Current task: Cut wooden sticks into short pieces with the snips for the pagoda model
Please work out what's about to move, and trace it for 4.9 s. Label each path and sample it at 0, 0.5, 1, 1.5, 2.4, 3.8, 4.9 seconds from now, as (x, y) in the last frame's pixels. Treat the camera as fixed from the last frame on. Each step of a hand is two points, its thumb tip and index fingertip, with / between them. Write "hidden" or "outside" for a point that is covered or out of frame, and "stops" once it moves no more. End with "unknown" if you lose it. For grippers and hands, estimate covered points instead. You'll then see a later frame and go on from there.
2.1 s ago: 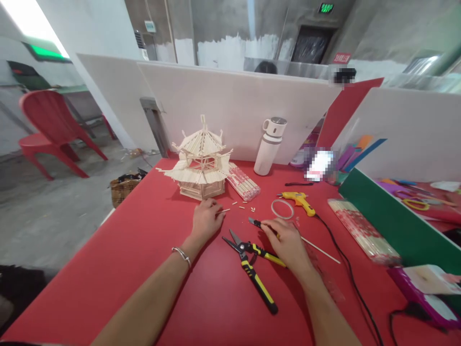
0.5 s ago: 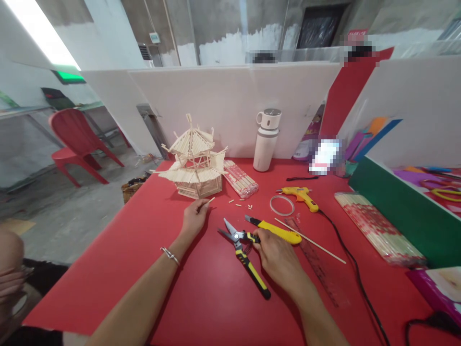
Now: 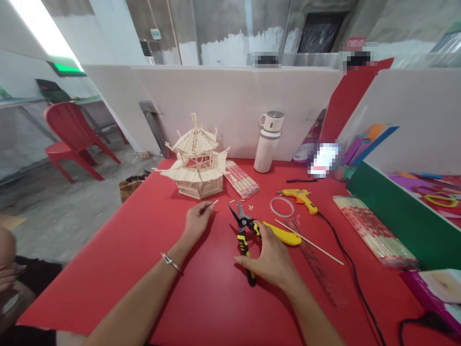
black and yellow snips: (247, 235) (264, 229) (240, 241) (234, 251) stops
yellow utility knife: (279, 234) (279, 234) (279, 234) (270, 228) (268, 229) (255, 238) (255, 238)
transparent ruler: (316, 262) (316, 262) (316, 262) (316, 262) hidden (380, 301) (218, 235)
short wooden stick: (212, 205) (223, 209) (215, 207) (217, 209) (215, 209) (220, 224) (208, 216)
left hand: (213, 206)/(215, 207) (226, 211)/(226, 212) (215, 207)/(216, 209) (217, 210)/(219, 211) (217, 210)/(218, 209) (223, 215)/(220, 218) (211, 206)/(209, 210)
right hand: (241, 256)/(253, 222) (274, 229)/(246, 228) (238, 260)/(245, 226) (277, 226)/(273, 222) (277, 230)/(278, 230) (372, 302)/(358, 286) (220, 239)/(223, 242)

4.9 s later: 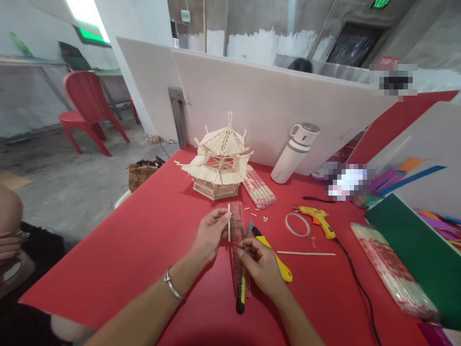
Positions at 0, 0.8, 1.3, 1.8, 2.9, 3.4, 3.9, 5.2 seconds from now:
transparent ruler: (238, 245) (239, 247) (239, 247) (239, 249) (229, 252) (229, 252) (229, 252) (224, 257)
tiny wooden stick piece: hidden hidden hidden hidden hidden (249, 202) (227, 209) (228, 212)
right hand: (238, 250)/(239, 251) (239, 251)/(239, 251) (239, 251)/(239, 251) (238, 252)/(238, 253) (250, 221)/(246, 222) (248, 204)/(246, 205) (231, 211)/(228, 213) (232, 218)/(229, 211)

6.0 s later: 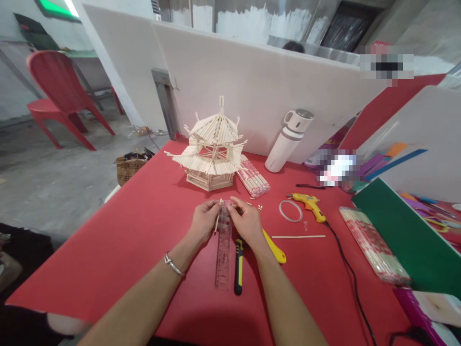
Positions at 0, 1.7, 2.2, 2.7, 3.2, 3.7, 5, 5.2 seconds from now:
black and yellow snips: (239, 256) (239, 256) (239, 256) (239, 256) (243, 248) (268, 256) (255, 315) (255, 315)
transparent ruler: (224, 246) (293, 255) (317, 265) (342, 309) (342, 309) (342, 309) (261, 276) (248, 268)
short wooden stick: (218, 217) (236, 195) (230, 211) (233, 210) (228, 210) (229, 208) (236, 224) (238, 225)
left hand: (227, 203)/(226, 206) (244, 196)/(242, 197) (239, 206)/(235, 208) (241, 211)/(236, 211) (237, 208)/(233, 211) (237, 206)/(233, 209) (244, 214)/(242, 214) (244, 214)/(243, 214)
right hand: (230, 206)/(229, 198) (281, 207)/(279, 201) (289, 213)/(287, 208) (288, 229)/(285, 217) (240, 261)/(257, 237) (266, 258)/(260, 244) (256, 257)/(255, 266) (246, 252)/(245, 260)

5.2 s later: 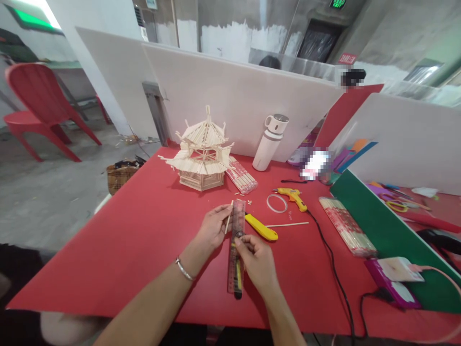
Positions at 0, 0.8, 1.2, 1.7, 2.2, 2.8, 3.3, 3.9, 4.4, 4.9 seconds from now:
black and yellow snips: (238, 266) (238, 266) (238, 266) (238, 266) (246, 253) (269, 237) (238, 216) (253, 218) stops
transparent ruler: (236, 246) (233, 244) (234, 245) (295, 243) (308, 258) stops
short wooden stick: (229, 217) (228, 218) (227, 217) (225, 212) (223, 208) (224, 206) (215, 199) (221, 203) stops
left hand: (234, 208)/(233, 207) (234, 207)/(232, 207) (233, 207)/(231, 208) (233, 206)/(229, 209) (231, 203)/(228, 208) (231, 203)/(227, 208) (222, 200)/(222, 207) (228, 204)/(226, 211) stops
right hand: (236, 239)/(237, 247) (232, 239)/(233, 248) (237, 239)/(236, 246) (293, 242)/(299, 233) (249, 271)/(257, 242) (256, 244)/(242, 235) (237, 243)/(236, 207) (241, 246)/(238, 206) stops

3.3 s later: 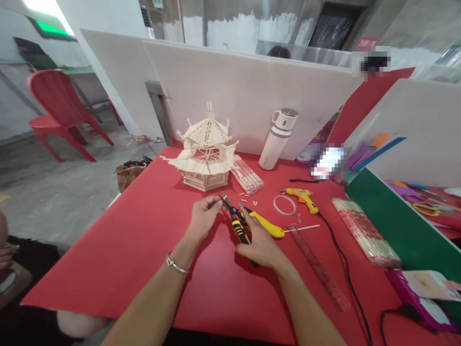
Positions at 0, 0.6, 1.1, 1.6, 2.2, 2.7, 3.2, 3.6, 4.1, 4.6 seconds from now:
black and yellow snips: (238, 226) (255, 230) (259, 232) (256, 231) (248, 237) (252, 276) (249, 271) (237, 224) (235, 213) (237, 214)
short wooden stick: (218, 201) (225, 205) (225, 206) (224, 206) (223, 206) (235, 244) (235, 243) (222, 200) (215, 194) (217, 196)
left hand: (226, 202)/(226, 208) (231, 207)/(229, 213) (231, 209)/(230, 214) (230, 208)/(230, 215) (229, 208)/(228, 217) (238, 244)/(231, 261) (236, 242)/(225, 257) (226, 204)/(224, 214) (224, 197)/(223, 205) (222, 200)/(223, 206)
right hand: (241, 247)/(241, 208) (245, 251)/(243, 208) (247, 251)/(242, 210) (246, 250)/(242, 211) (242, 251)/(241, 211) (250, 320)/(251, 255) (251, 321)/(253, 255) (237, 249)/(238, 212) (236, 231)/(237, 202) (236, 233)/(236, 207)

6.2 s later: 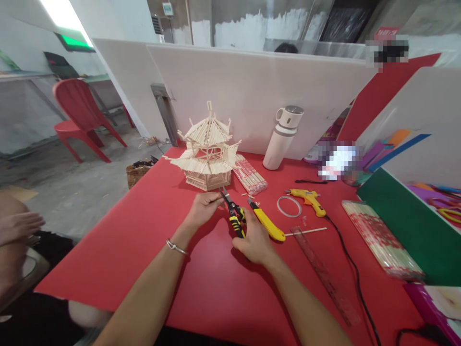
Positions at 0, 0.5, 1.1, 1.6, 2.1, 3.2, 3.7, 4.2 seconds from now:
black and yellow snips: (236, 214) (238, 216) (239, 215) (240, 217) (249, 214) (248, 215) (250, 213) (251, 212)
short wooden stick: (219, 198) (222, 198) (221, 197) (223, 195) (234, 190) (234, 188) stops
left hand: (225, 200)/(226, 206) (226, 198)/(223, 207) (224, 198)/(225, 201) (227, 196)/(220, 206) (233, 191)/(234, 195) (239, 192)/(229, 197) (238, 190)/(237, 196) (234, 190)/(235, 190)
right hand: (239, 239)/(235, 217) (239, 239)/(236, 219) (240, 239)/(237, 221) (241, 242)/(239, 223) (247, 232)/(244, 219) (243, 231)/(246, 222) (245, 229)/(248, 221) (246, 229)/(247, 218)

